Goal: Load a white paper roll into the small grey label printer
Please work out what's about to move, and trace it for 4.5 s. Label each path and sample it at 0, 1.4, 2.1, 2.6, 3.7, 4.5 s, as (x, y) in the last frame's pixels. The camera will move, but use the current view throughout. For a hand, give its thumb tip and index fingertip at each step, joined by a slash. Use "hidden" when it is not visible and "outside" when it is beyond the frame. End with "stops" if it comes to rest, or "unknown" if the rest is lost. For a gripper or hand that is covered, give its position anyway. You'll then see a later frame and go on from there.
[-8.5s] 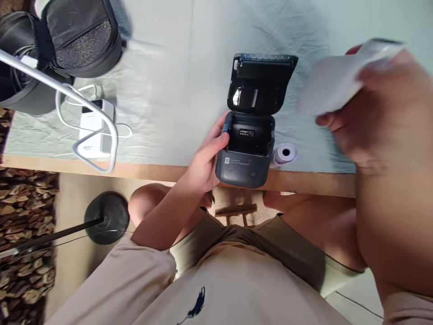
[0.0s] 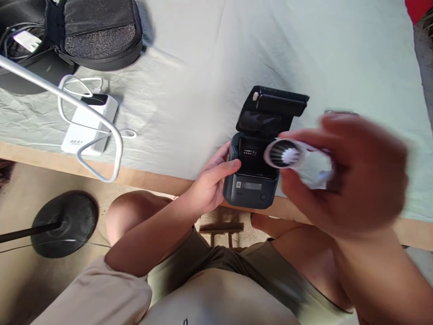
small grey label printer: (254, 167) (258, 175) (256, 180) (253, 177) (259, 173) (257, 171)
white paper roll with wide core: hidden (255, 198) (252, 205) (246, 200) (333, 149) (323, 141)
left hand: (247, 157)/(248, 149) (258, 190)/(242, 135) (245, 154)/(258, 147) (234, 143)/(249, 152) (251, 154)/(255, 148) (247, 152)/(253, 150)

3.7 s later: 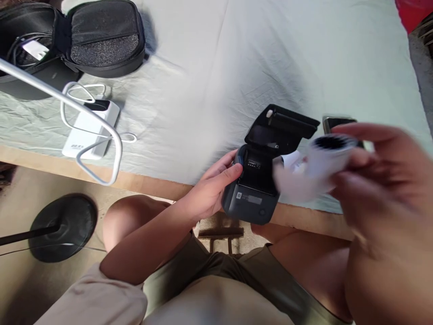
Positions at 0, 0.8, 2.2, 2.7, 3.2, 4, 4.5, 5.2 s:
small grey label printer: (257, 179) (255, 177) (250, 172) (252, 173) (254, 174) (255, 178) (254, 183) (253, 174)
white paper roll with wide core: (325, 161) (319, 149) (325, 151) stops
white paper roll with narrow core: (291, 161) (291, 161) hidden (315, 161) (260, 181) (254, 190) (247, 212) (250, 194)
left hand: (248, 161)/(253, 153) (245, 158)/(251, 155) (236, 152)/(243, 158) (246, 157)/(247, 153) (244, 154)/(246, 154) (258, 194)/(233, 136) (251, 181)/(243, 144) (235, 145)/(252, 160)
right hand: (311, 170)/(315, 140) (306, 150)/(315, 141) unknown

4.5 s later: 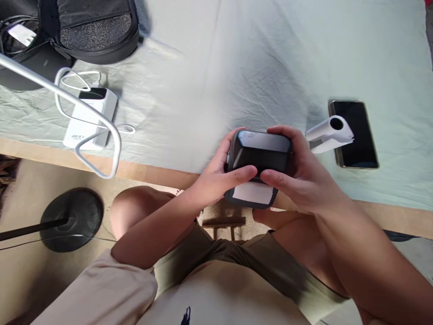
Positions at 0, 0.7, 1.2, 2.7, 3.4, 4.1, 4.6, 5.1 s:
small grey label printer: (257, 167) (257, 159) (260, 161) (249, 149) (250, 148) (255, 160) (257, 163) (255, 151)
white paper roll with wide core: (329, 134) (329, 134) (329, 134) (329, 134) (332, 126) (275, 146) (273, 153) (253, 153)
white paper roll with narrow core: (253, 191) (255, 176) (255, 181) (289, 150) stops
left hand: (256, 164)/(245, 130) (238, 128)/(255, 146) (240, 133)/(251, 148) (232, 134)/(244, 144) (235, 135)/(245, 145) (254, 148)/(255, 143) (256, 149)/(256, 145) (250, 145)/(250, 142)
right hand: (256, 176)/(262, 136) (259, 165)/(268, 130) (262, 173)/(273, 127) (276, 164)/(281, 147) (312, 131)/(344, 102) (278, 151)/(274, 144) (281, 158)/(267, 141) (249, 187)/(248, 167)

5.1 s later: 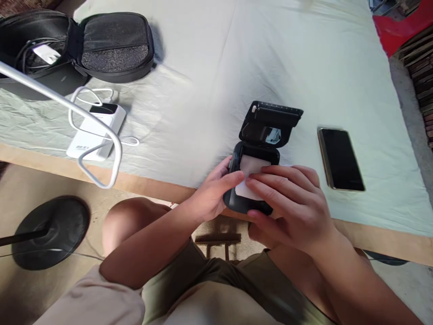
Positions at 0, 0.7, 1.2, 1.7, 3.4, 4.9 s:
small grey label printer: (254, 172) (255, 187) (254, 186) (252, 185) (257, 173) (257, 180)
white paper roll with wide core: (252, 175) (250, 212) (247, 212) (245, 207) (352, 155) (313, 153)
white paper roll with narrow core: (286, 175) (286, 175) (286, 175) (286, 175) (286, 175) (269, 178)
left hand: (250, 167)/(249, 162) (254, 191)/(253, 156) (251, 192)/(256, 161) (238, 152)/(247, 165) (245, 155)/(252, 170) (258, 167)/(258, 162)
right hand: (247, 206)/(247, 187) (260, 195)/(265, 181) (264, 190)/(264, 177) (257, 198)/(267, 171) (332, 156)/(339, 137) (274, 183)/(283, 179)

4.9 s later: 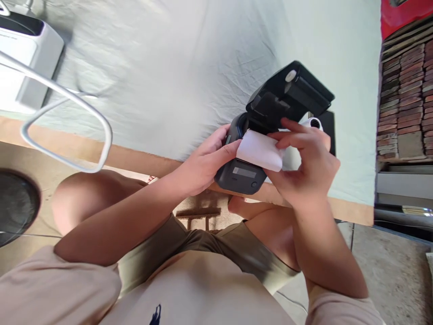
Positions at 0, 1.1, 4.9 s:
small grey label printer: (248, 152) (255, 152) (259, 153)
white paper roll with narrow core: (260, 150) (251, 165) (257, 160)
left hand: (253, 134)/(250, 133) (255, 175)/(244, 126) (257, 139)/(247, 143)
right hand: (264, 157)/(275, 151) (314, 153)/(351, 104) unknown

